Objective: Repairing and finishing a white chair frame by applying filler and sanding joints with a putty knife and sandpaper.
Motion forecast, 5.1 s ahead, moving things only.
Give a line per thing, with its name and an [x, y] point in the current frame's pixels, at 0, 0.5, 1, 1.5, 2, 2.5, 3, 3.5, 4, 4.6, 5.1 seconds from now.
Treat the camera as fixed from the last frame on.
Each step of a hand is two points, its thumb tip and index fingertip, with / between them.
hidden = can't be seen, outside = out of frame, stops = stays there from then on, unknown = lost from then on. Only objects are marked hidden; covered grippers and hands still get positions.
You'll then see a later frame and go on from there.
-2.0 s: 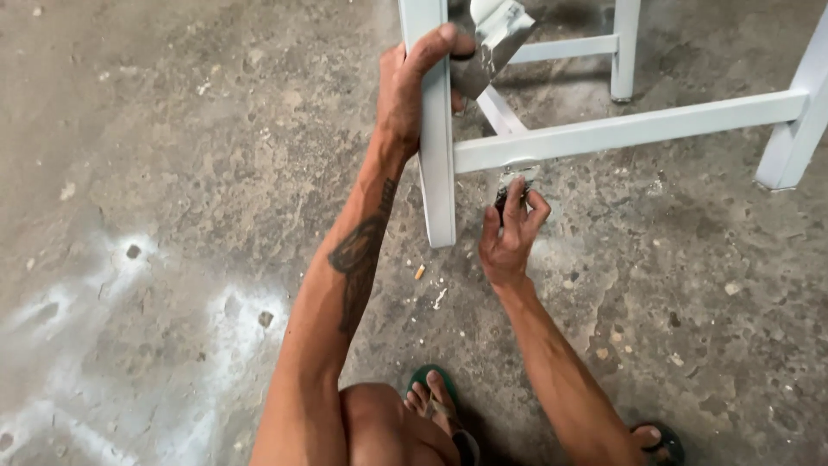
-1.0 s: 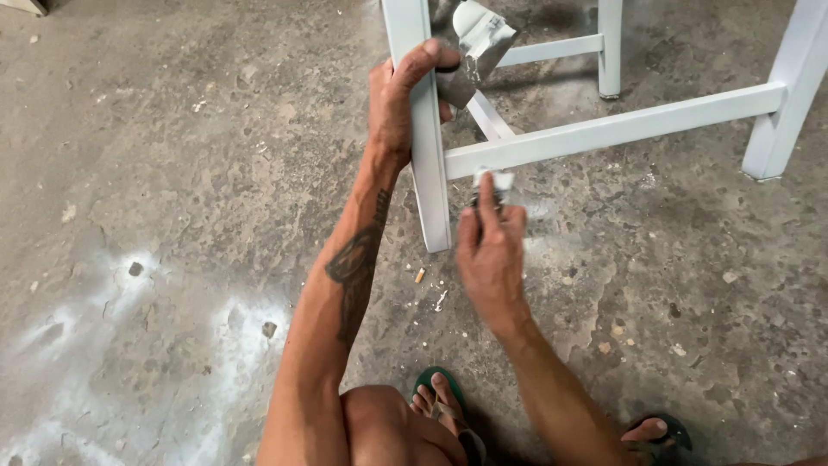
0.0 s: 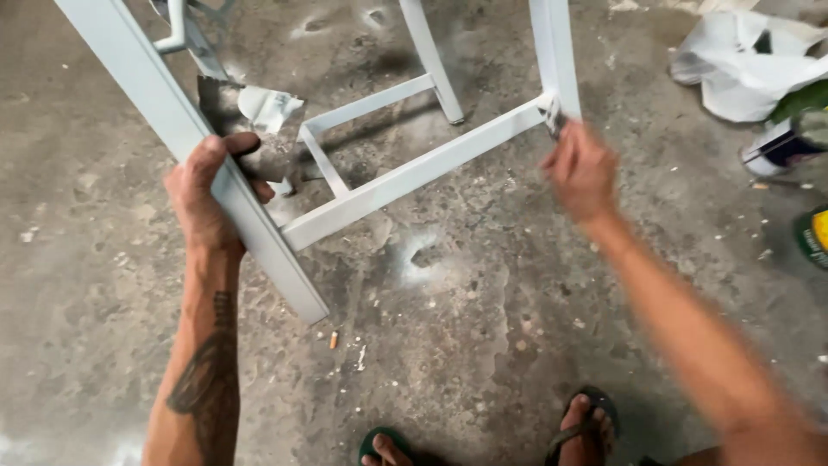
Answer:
wide metal scraper with white filler: [251, 123] [249, 121] [253, 124] [258, 129] [256, 130] [261, 134] [264, 138] stops
small narrow putty knife: [552, 116] [612, 169] [549, 126] [552, 150] [541, 131] [554, 136] [552, 131] [519, 156] [469, 194] [555, 139] [526, 156]
left hand: [218, 144]/[249, 138] [222, 144]/[252, 141] [221, 153]/[248, 149] [224, 159]/[253, 154] [226, 159]/[253, 156] [229, 166]/[255, 160] [231, 169]/[258, 164] [234, 177]/[260, 170] [231, 174]/[256, 165] [232, 168]/[255, 169] [229, 169]/[255, 161]
right hand: [562, 134]/[560, 121] [617, 171]/[619, 165] [537, 140]/[557, 114] [550, 164]/[548, 152] [530, 148]/[554, 117] [547, 149]/[557, 124] [542, 140]/[553, 116] [509, 162]/[518, 140] [474, 205]/[475, 177] [550, 147]/[561, 123] [523, 159]/[523, 139]

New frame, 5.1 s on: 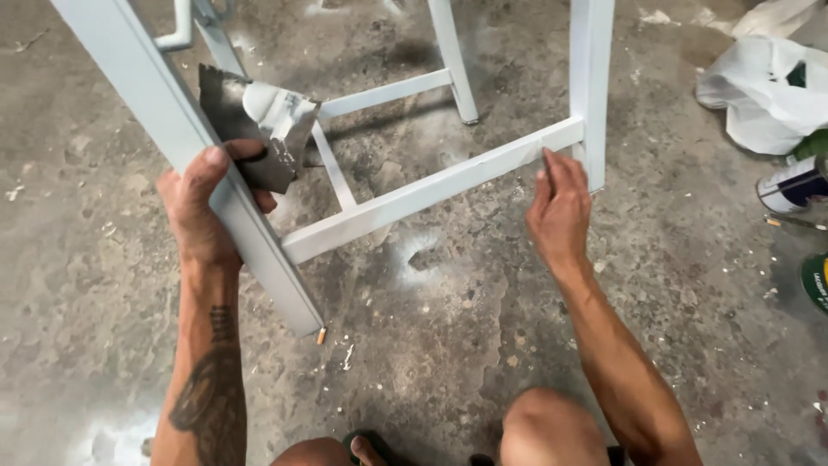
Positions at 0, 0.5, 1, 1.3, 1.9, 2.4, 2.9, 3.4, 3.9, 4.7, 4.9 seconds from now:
white wooden chair frame: [435, 189] [436, 186] [434, 189] [432, 191] [424, 193] [435, 180] [430, 180] [432, 178] [437, 176] [447, 174] [446, 175]
wide metal scraper with white filler: [264, 126] [261, 120] [261, 121] [263, 122] [258, 121] [251, 110] [250, 109] [251, 106] [246, 108] [251, 114] [252, 115]
small narrow putty knife: [545, 168] [467, 217] [604, 154] [598, 136] [481, 174] [578, 192] [569, 136] [501, 246] [558, 223] [578, 160] [568, 158]
left hand: [220, 153]/[252, 145] [222, 153]/[253, 144] [221, 152]/[252, 144] [225, 157]/[254, 147] [227, 150]/[252, 142] [208, 142]/[242, 139] [209, 140]/[247, 132] [210, 136]/[244, 133] [204, 139]/[241, 132] [208, 139]/[235, 146] [210, 140]/[239, 146]
right hand: [542, 171]/[543, 150] [475, 234]/[471, 198] [619, 151]/[627, 148] [607, 122]/[619, 126] [492, 160]/[508, 146] [588, 196]/[593, 191] [570, 140]/[572, 135] [514, 260]/[516, 244] [572, 233]/[561, 218] [554, 181]/[580, 156] [547, 173]/[577, 148]

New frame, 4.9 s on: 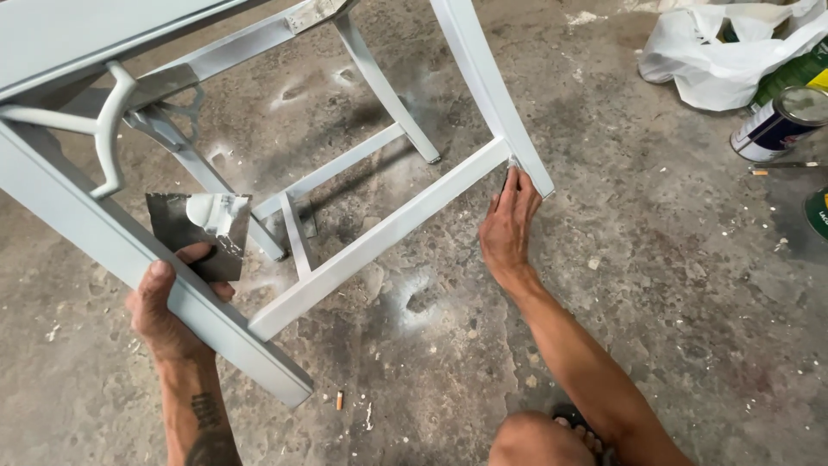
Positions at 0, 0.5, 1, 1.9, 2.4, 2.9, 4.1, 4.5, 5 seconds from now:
white wooden chair frame: [388, 230] [386, 229] [389, 234] [386, 240] [384, 241] [383, 242] [367, 240] stops
small narrow putty knife: [508, 179] [507, 169] [513, 179] [510, 177] [515, 180] [513, 159] [465, 250] [425, 235] [415, 226]
left hand: [167, 265]/[199, 259] [169, 265]/[203, 251] [174, 270]/[206, 256] [178, 271]/[209, 260] [180, 274]/[211, 260] [181, 275]/[213, 265] [159, 253]/[193, 236] [164, 254]/[196, 237] [168, 253]/[198, 236]
right hand: [495, 197]/[512, 169] [498, 191]/[505, 158] [506, 200]/[516, 171] [515, 190]/[509, 167] [513, 193]/[518, 169] [513, 172]/[513, 150] [475, 274]/[467, 246] [423, 254]/[423, 220] [411, 247]/[410, 213]

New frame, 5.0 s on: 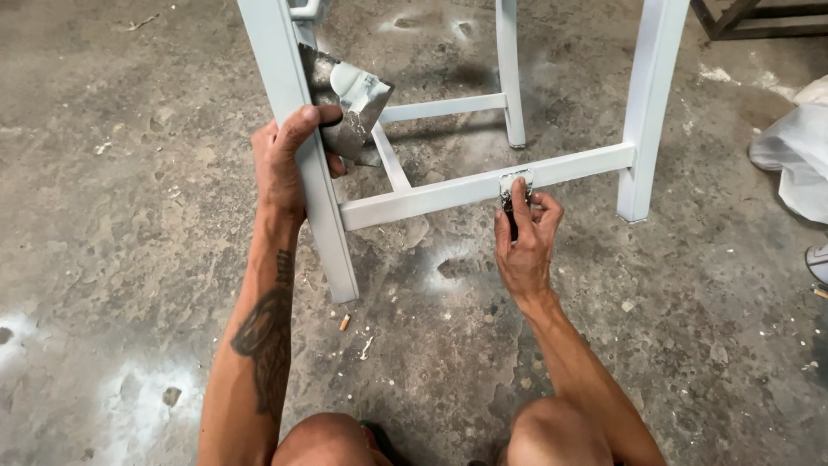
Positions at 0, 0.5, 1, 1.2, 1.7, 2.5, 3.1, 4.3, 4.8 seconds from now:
white wooden chair frame: [486, 185] [482, 186] [465, 183] [462, 183] [451, 184] [461, 181] [474, 168] [477, 178] [480, 177]
wide metal scraper with white filler: [347, 101] [346, 102] [342, 98] [343, 98] [334, 99] [342, 97] [340, 85] [344, 96] [345, 94]
small narrow putty knife: [515, 195] [535, 223] [539, 188] [531, 188] [467, 206] [500, 240] [526, 192] [477, 214] [537, 201]
left hand: [317, 110]/[334, 110] [314, 111]/[331, 113] [313, 104]/[328, 111] [315, 106]/[328, 112] [303, 109]/[332, 116] [306, 104]/[337, 106] [312, 90]/[329, 100] [314, 100]/[332, 107] [313, 98]/[331, 103]
right hand: [500, 213]/[518, 181] [526, 241]/[529, 217] [539, 217]/[540, 188] [528, 212]/[533, 179] [462, 223]/[470, 189] [507, 258]/[498, 232] [507, 213]/[531, 185] [477, 243]/[483, 200] [539, 223]/[537, 190]

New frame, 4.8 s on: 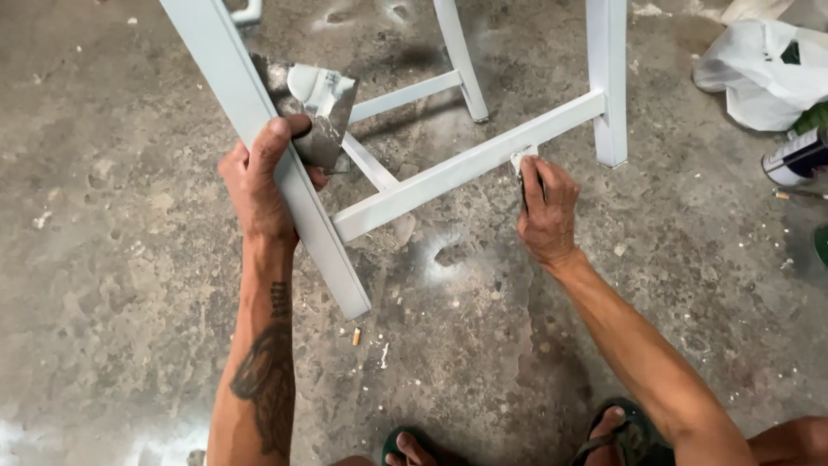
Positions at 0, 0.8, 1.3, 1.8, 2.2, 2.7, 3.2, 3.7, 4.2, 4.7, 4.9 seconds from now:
white wooden chair frame: [474, 163] [459, 166] [456, 166] [455, 170] [453, 168] [456, 168] [443, 173] [458, 172] stops
small narrow putty knife: [524, 171] [457, 190] [455, 187] [436, 200] [434, 215] [478, 174] [412, 208] [456, 224] [451, 207] [419, 232] [479, 203]
left hand: [283, 121]/[298, 122] [272, 125]/[302, 122] stops
right hand: [530, 192]/[522, 160] [484, 222]/[456, 182] [478, 220]/[452, 177] [459, 239]/[433, 190] [451, 237]/[434, 205] [482, 201]/[483, 155] [413, 229]/[413, 186] [463, 236]/[457, 206] [462, 231]/[450, 203] [425, 248]/[416, 230] [468, 224]/[483, 190]

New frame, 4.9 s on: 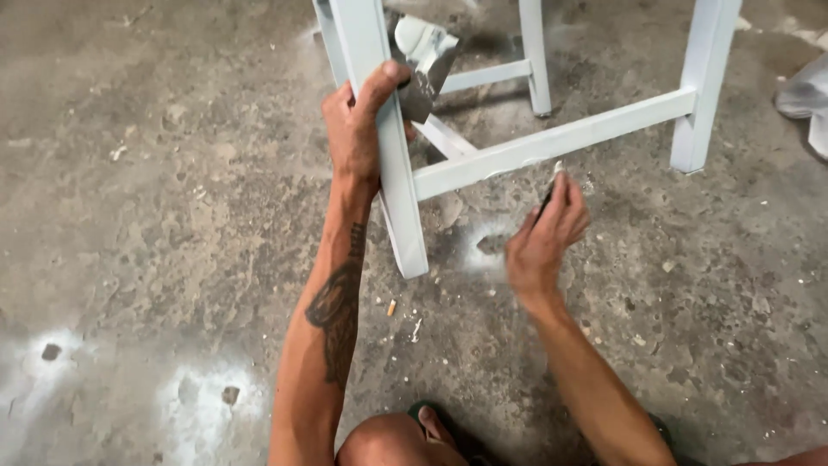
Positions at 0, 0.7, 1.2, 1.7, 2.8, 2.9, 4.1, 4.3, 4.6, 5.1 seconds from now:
white wooden chair frame: [554, 142] [555, 141] [554, 143] [554, 145] [539, 157] [538, 159] [588, 198] [588, 208] [588, 213] [584, 206]
wide metal scraper with white filler: [423, 62] [422, 62] [422, 64] [424, 67] [426, 70] [427, 70] [425, 123] [430, 135] stops
small narrow putty knife: [551, 188] [465, 203] [565, 164] [677, 121] [539, 127] [575, 117] outside outside outside outside
left hand: [394, 67]/[408, 78] [394, 71]/[409, 84] [395, 71]/[406, 82] [398, 78]/[410, 86] [409, 84]/[408, 85] [407, 87]/[408, 87] [408, 146]/[405, 150] [414, 157]/[412, 164] [416, 156]/[415, 159] [416, 147]/[415, 154]
right hand: [535, 208]/[559, 174] [460, 233]/[475, 182] [550, 232]/[543, 214] [692, 115]/[702, 112] [560, 108]/[574, 87] [607, 85]/[616, 58] outside outside outside outside

